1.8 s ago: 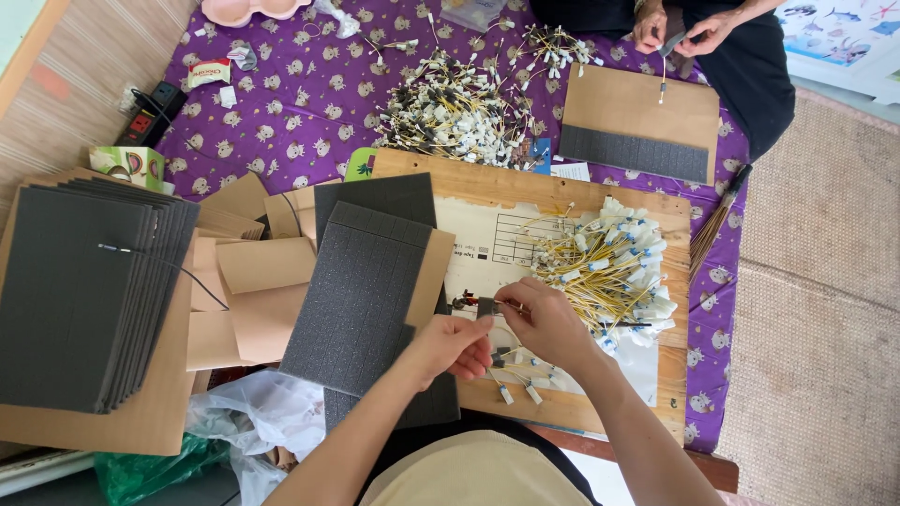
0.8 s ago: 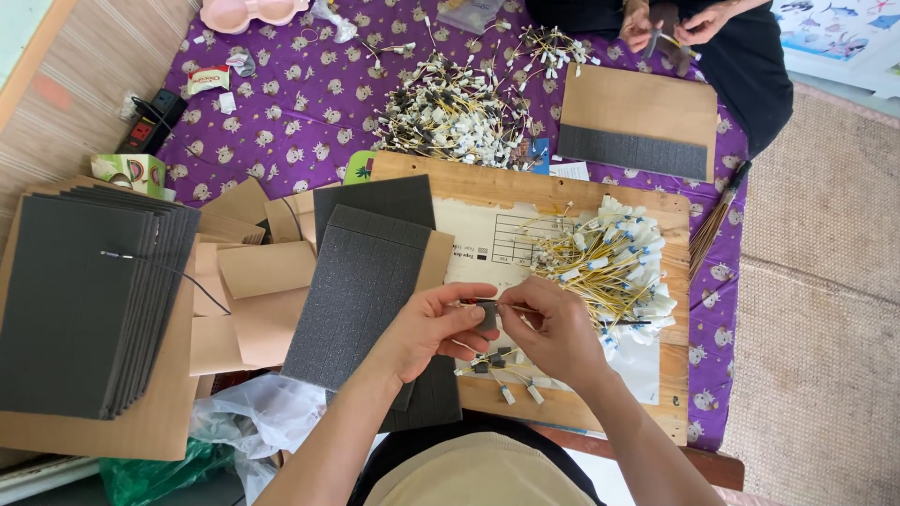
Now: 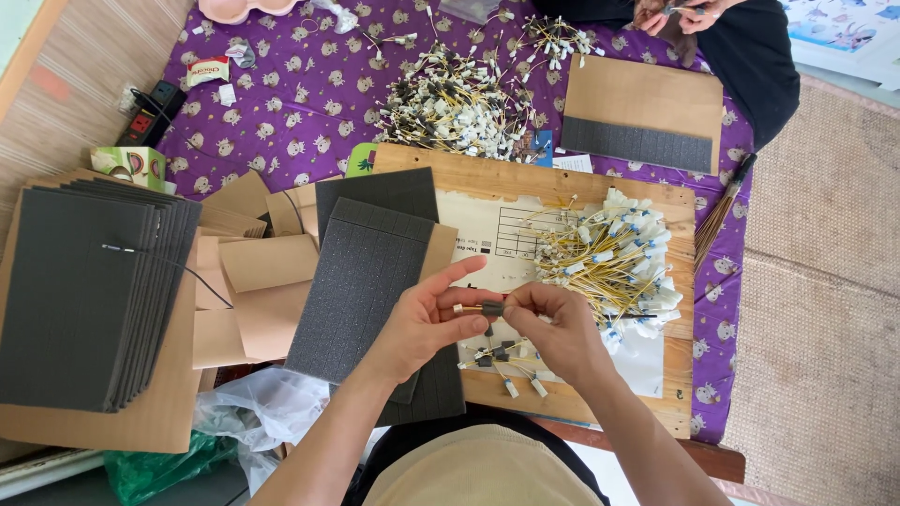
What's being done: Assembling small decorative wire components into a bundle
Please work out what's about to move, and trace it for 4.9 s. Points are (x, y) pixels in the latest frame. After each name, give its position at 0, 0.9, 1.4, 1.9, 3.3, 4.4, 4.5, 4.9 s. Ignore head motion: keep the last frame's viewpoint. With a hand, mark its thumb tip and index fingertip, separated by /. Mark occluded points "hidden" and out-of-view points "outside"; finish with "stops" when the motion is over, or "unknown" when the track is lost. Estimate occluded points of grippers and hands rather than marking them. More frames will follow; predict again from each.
yellow wire with white connectors: (495, 309) (524, 335) hidden hidden hidden hidden hidden hidden
small dark gray foam strip: (491, 308) (515, 328) hidden hidden hidden hidden hidden hidden
yellow wire with white connectors: hidden hidden hidden (486, 292) (495, 294) (497, 310) (503, 311) (505, 316)
small dark gray foam strip: hidden hidden hidden (402, 337) (480, 301) (490, 304) (494, 306) (504, 314)
left hand: (489, 328)/(485, 262) (499, 336)/(512, 318) (399, 350)/(414, 313) (404, 355)/(394, 338) (484, 302)/(481, 319) (461, 278)/(483, 268) (472, 291)/(484, 267) (507, 330)/(508, 300)
right hand: (510, 313)/(503, 316) (640, 273)/(646, 286) (670, 275)/(661, 276) (491, 292)/(484, 288) (504, 301)/(493, 292) (513, 314)/(508, 316) (516, 314)/(511, 315) (517, 329)/(513, 340)

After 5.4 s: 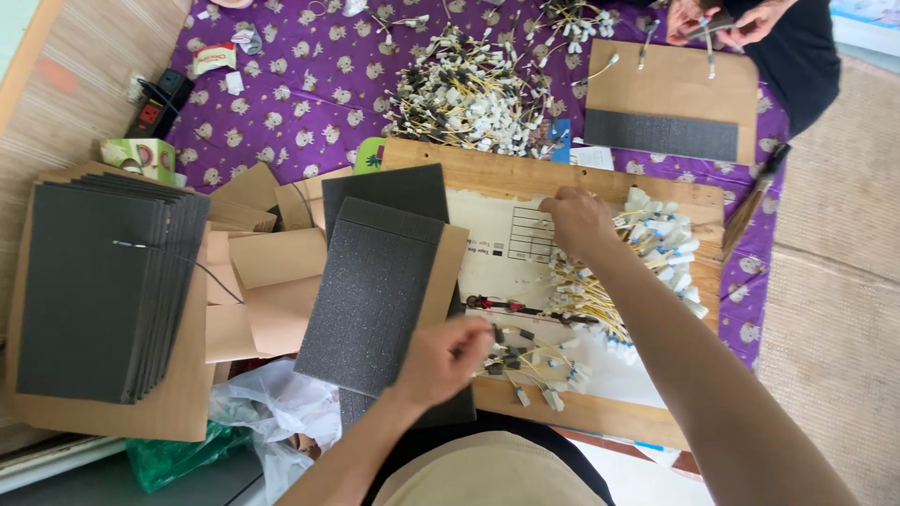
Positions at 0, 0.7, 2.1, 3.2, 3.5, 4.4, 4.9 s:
yellow wire with white connectors: hidden hidden (503, 302) (509, 304) (517, 311) (522, 329) (513, 319)
small dark gray foam strip: hidden (438, 220) (484, 319) (496, 312) (504, 304) (508, 331) (506, 317)
left hand: (484, 334)/(492, 328) (430, 239)/(441, 226) (481, 328)/(473, 321) (502, 325)/(510, 352) (474, 289)/(519, 320) (501, 321)/(520, 308) (477, 290)/(500, 280)
right hand: (557, 218)/(548, 216) (559, 208)/(553, 203) (512, 308)/(500, 293) (516, 301)/(516, 303) (520, 315)/(516, 314) (528, 327)/(524, 330) (528, 329)/(524, 328)

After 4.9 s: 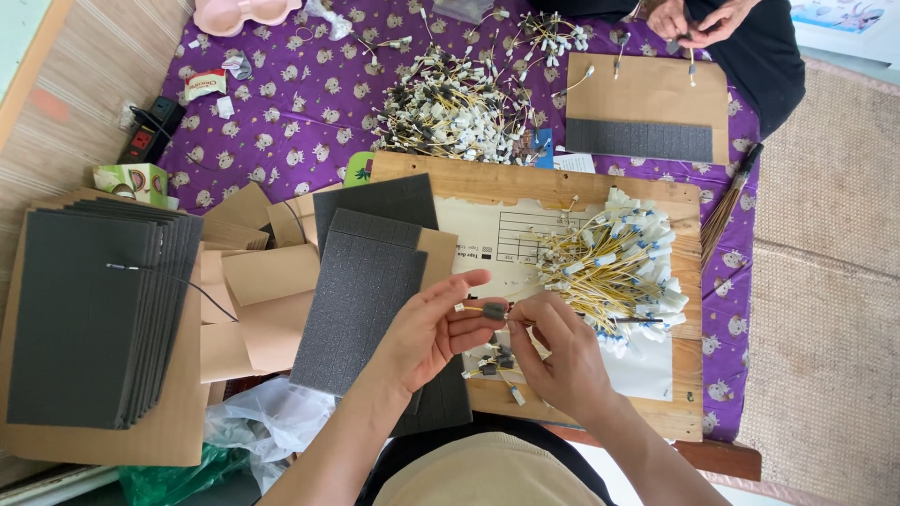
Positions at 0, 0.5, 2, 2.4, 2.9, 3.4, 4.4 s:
yellow wire with white connectors: (501, 312) (507, 337) hidden hidden hidden hidden hidden
small dark gray foam strip: (494, 311) (501, 336) hidden hidden hidden hidden hidden
small dark gray foam strip: hidden hidden (410, 268) (430, 282) (437, 288) (487, 308) (489, 303)
left hand: (465, 286)/(487, 277) (511, 350)/(521, 323) (422, 275)/(411, 265) (431, 281)/(416, 261) (425, 295)/(425, 285) (484, 318)/(478, 315) (478, 296)/(485, 320)
right hand: (515, 320)/(511, 319) (519, 348)/(517, 355) (497, 300)/(498, 301) (494, 297)/(495, 296) (499, 303)/(499, 301) (504, 302)/(497, 294) (504, 297)/(502, 293)

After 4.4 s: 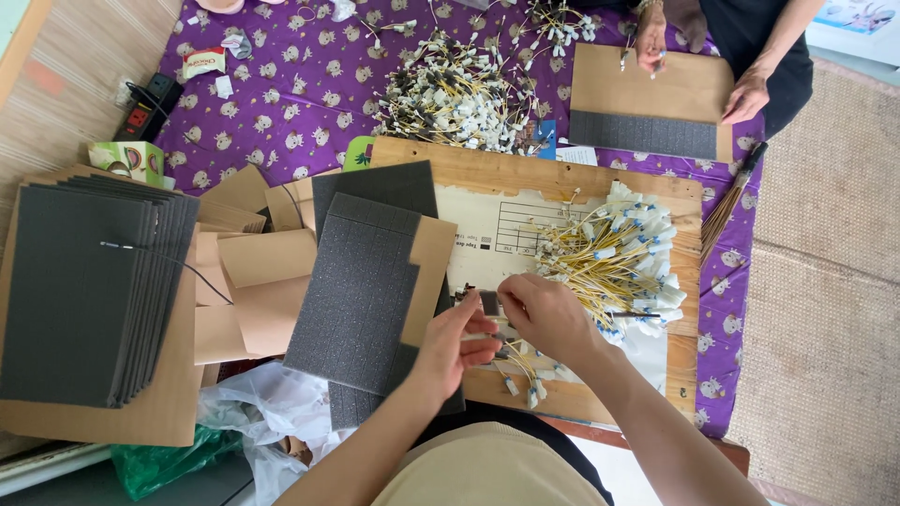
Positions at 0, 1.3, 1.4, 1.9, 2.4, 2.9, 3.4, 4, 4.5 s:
yellow wire with white connectors: (496, 297) (490, 315) (491, 316) (492, 324) (520, 339) hidden hidden hidden hidden
small dark gray foam strip: (488, 302) (486, 313) (486, 311) (492, 326) (500, 341) hidden hidden hidden hidden
bunch of yellow wires with white connectors: hidden hidden hidden hidden (595, 271) (596, 268) (613, 251) (666, 237) (667, 225)
left hand: (477, 295)/(483, 319) (475, 298)/(481, 283) (459, 280)/(480, 277) (496, 343)/(491, 290) (502, 347)/(509, 331) (488, 331)/(491, 323) (487, 332)/(493, 327) (513, 331)/(519, 330) (595, 248)/(609, 216)
right hand: (504, 296)/(502, 293) (506, 320)/(498, 319) (507, 320)/(500, 319) (510, 328)/(507, 332) (600, 277)/(590, 274) (595, 270)/(586, 267) (620, 247)/(599, 251) (673, 213)/(657, 198) (700, 204)/(686, 191)

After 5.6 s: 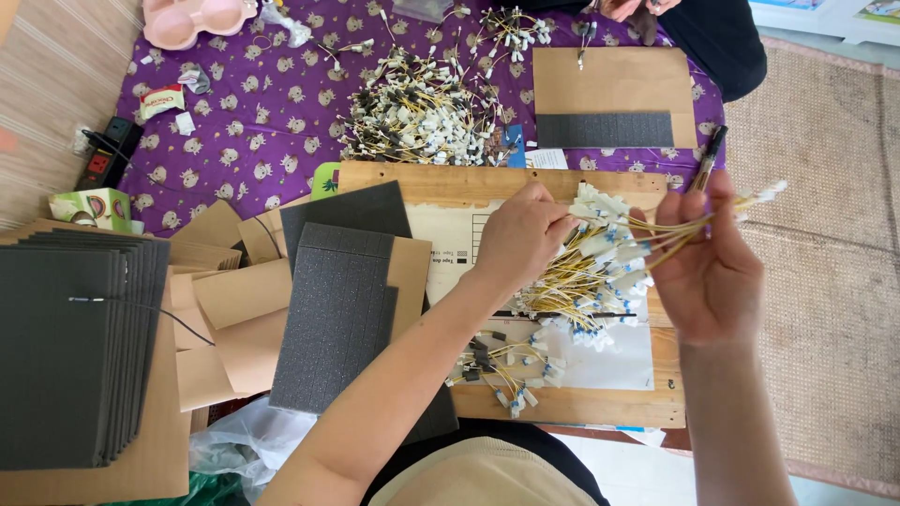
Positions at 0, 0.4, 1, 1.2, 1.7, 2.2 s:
bunch of yellow wires with white connectors: (678, 235) (689, 242) (646, 295) (601, 307) (541, 342) (510, 326)
left hand: (575, 217)/(567, 233) (605, 245)/(605, 251) (568, 248)/(558, 256) (553, 232)/(556, 222) (527, 299)/(531, 273) (479, 299)/(474, 273)
right hand: (724, 203)/(720, 181) (716, 215)/(712, 202) (651, 259)/(626, 247) (582, 277)/(562, 289) (514, 318)/(518, 333) (483, 311)/(487, 336)

